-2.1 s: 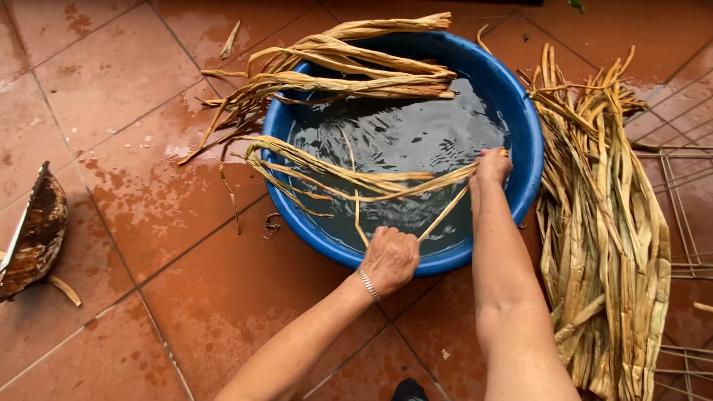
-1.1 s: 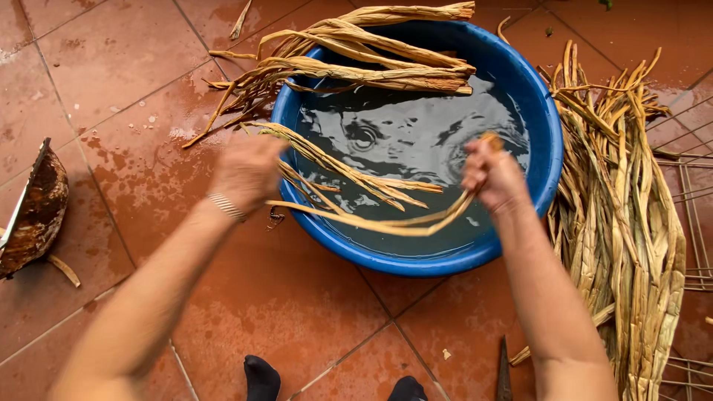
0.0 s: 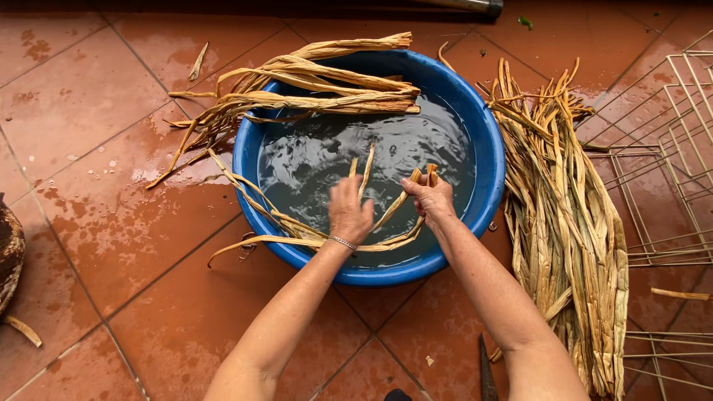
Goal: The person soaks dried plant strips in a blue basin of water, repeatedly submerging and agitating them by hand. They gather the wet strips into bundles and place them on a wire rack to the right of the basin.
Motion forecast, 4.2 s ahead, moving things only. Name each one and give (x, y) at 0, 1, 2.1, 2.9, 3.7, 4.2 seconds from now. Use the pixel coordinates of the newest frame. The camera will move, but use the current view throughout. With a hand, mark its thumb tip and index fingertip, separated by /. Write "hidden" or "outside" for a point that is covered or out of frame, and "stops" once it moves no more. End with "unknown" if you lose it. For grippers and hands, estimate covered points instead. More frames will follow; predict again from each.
small bundle of tan plant strips: (351, 239) (352, 232) (356, 234) (357, 251) (338, 258) (360, 249)
left hand: (369, 202)/(359, 183) (370, 238)/(365, 241) (339, 198)/(337, 176) (373, 192)/(373, 195) (394, 185)/(395, 194) (381, 237)/(375, 240)
right hand: (402, 180)/(410, 183) (420, 171)/(423, 174) (448, 152)/(439, 161) (404, 158)/(406, 161) (395, 164)/(391, 168) (442, 158)/(436, 165)

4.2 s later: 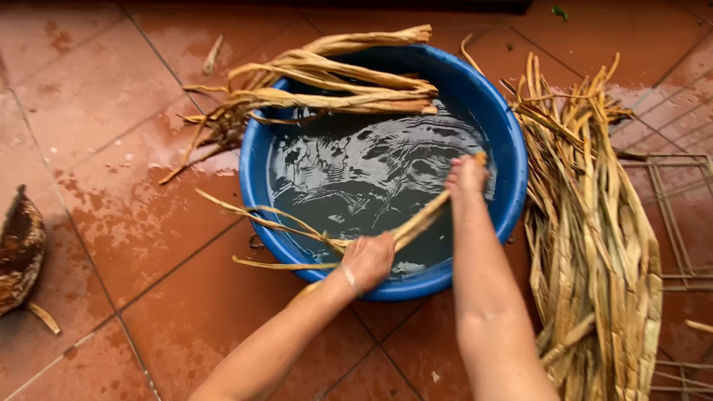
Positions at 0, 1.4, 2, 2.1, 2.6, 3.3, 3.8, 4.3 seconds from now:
small bundle of tan plant strips: (368, 247) (362, 233) (363, 238) (365, 238) (364, 244) (368, 248) (366, 231) (367, 229)
left hand: (389, 238)/(383, 241) (372, 186)/(376, 184) (403, 165)/(406, 171) (400, 166)/(397, 168) (399, 167)/(397, 170) (410, 184)/(405, 195) (374, 242)/(365, 245) (255, 291)/(253, 292)
right hand: (456, 151)/(450, 160) (413, 148)/(412, 151) (403, 155)/(398, 150) (405, 152)/(406, 150) (405, 153)/(409, 154) (413, 162)/(415, 166) (454, 157)/(456, 160) (468, 157)/(468, 158)

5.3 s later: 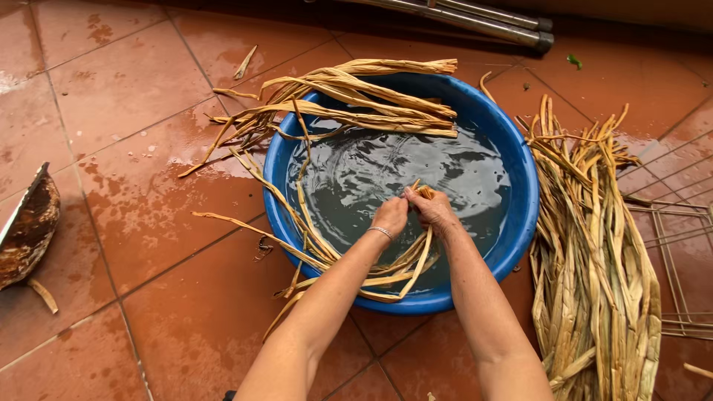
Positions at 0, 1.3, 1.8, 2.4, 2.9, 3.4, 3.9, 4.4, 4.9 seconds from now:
small bundle of tan plant strips: (373, 275) (383, 234) (411, 221) (386, 231) (404, 206) (486, 157) (674, 263) (639, 278) (611, 269)
left hand: (405, 199)/(404, 207) (233, 230)/(232, 228) (397, 230)/(371, 195) (345, 240)/(343, 231) (315, 210)/(320, 202) (360, 169)/(360, 163) (521, 235)/(556, 203) (356, 230)/(363, 217) (348, 215)/(359, 196)
right hand: (409, 193)/(411, 201) (501, 171)/(502, 179) (545, 147)/(552, 154) (438, 225)/(437, 214) (542, 141)/(550, 155) outside outside (632, 393)/(651, 396) (530, 303)/(536, 294)

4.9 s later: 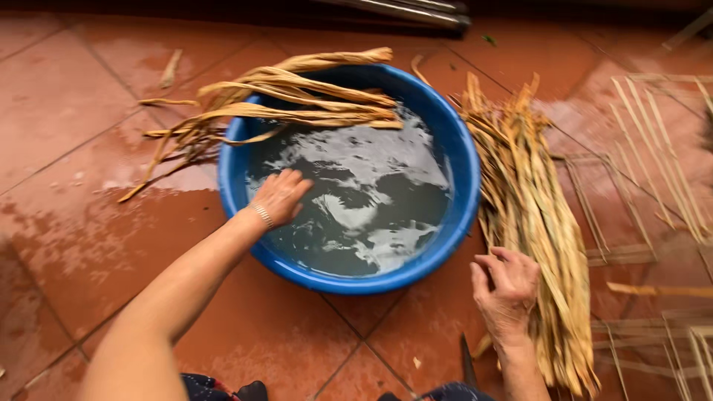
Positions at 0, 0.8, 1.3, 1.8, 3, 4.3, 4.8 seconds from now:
thick bundle of tan plant strips: (278, 96) (278, 96) (285, 103) (277, 137) (218, 156) (245, 172) (245, 172)
thin bunch of long tan plant strips: hidden hidden hidden hidden hidden (285, 223) (300, 231)
left hand: (299, 207)/(308, 186) (317, 62)/(308, 28) (311, 109)/(306, 98) (291, 141)/(294, 126) (255, 194)/(229, 119) (350, 189)/(344, 194) (362, 220)/(357, 226)
right hand: (478, 266)/(482, 256) (432, 192)/(450, 151) (431, 200)/(448, 166) (434, 202)/(451, 170) (373, 200)/(382, 192) (350, 189)/(348, 185) (375, 197)/(372, 195)

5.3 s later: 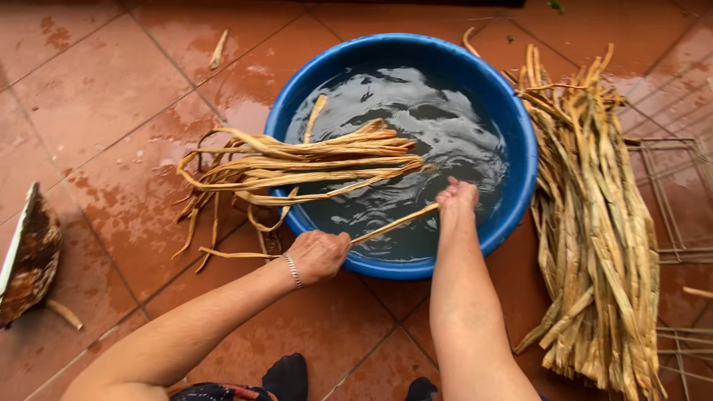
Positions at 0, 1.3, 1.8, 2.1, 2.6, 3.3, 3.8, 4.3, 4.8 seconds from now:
thin bunch of long tan plant strips: (356, 239) (345, 216) (332, 217) (334, 217) (347, 223) (387, 197) (389, 209) (409, 244) (384, 244)
left hand: (341, 248)/(335, 250) (382, 191)/(377, 196) (410, 190)/(407, 195) (401, 211)/(399, 208) (324, 238)/(320, 237) (219, 235)/(220, 232) (349, 222)/(349, 189) (420, 227)/(415, 224) (361, 174)/(361, 173)
right hand: (464, 180)/(454, 180) (422, 169)/(420, 171) (413, 174)/(411, 176) (434, 183)/(437, 184) (487, 179)/(485, 174) (550, 148)/(551, 146) (465, 174)/(478, 160) (443, 157)/(447, 156) (446, 160)/(448, 169)

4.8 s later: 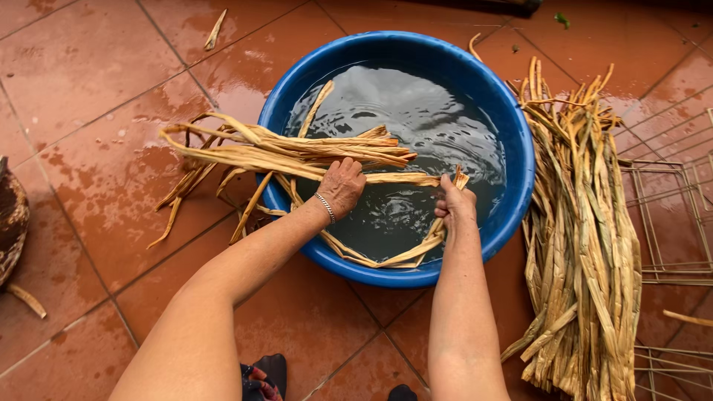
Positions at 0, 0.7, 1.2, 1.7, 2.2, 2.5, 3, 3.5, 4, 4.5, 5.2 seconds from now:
thin bunch of long tan plant strips: (373, 258) (354, 252) (352, 238) (355, 250) (355, 255) (350, 249) (350, 236) (356, 237) (355, 232) (362, 237) (359, 250)
left hand: (354, 185)/(355, 184) (422, 188)/(422, 200) (412, 233)/(406, 232) (368, 256)/(358, 256) (309, 292)/(296, 295) (260, 284)/(247, 288) (264, 227)/(275, 214) (403, 188)/(396, 180) (422, 189)/(416, 194) (410, 237)/(404, 232) (279, 273)/(275, 276)
right hand: (442, 175)/(444, 185) (423, 183)/(420, 185) (437, 192)/(433, 189) (446, 190)/(440, 191) (458, 191)/(449, 190) (463, 193)/(450, 187) (425, 173)/(429, 184) (425, 180)/(433, 180) (422, 180)/(416, 181) (450, 192)/(449, 184) (464, 188)/(460, 195)

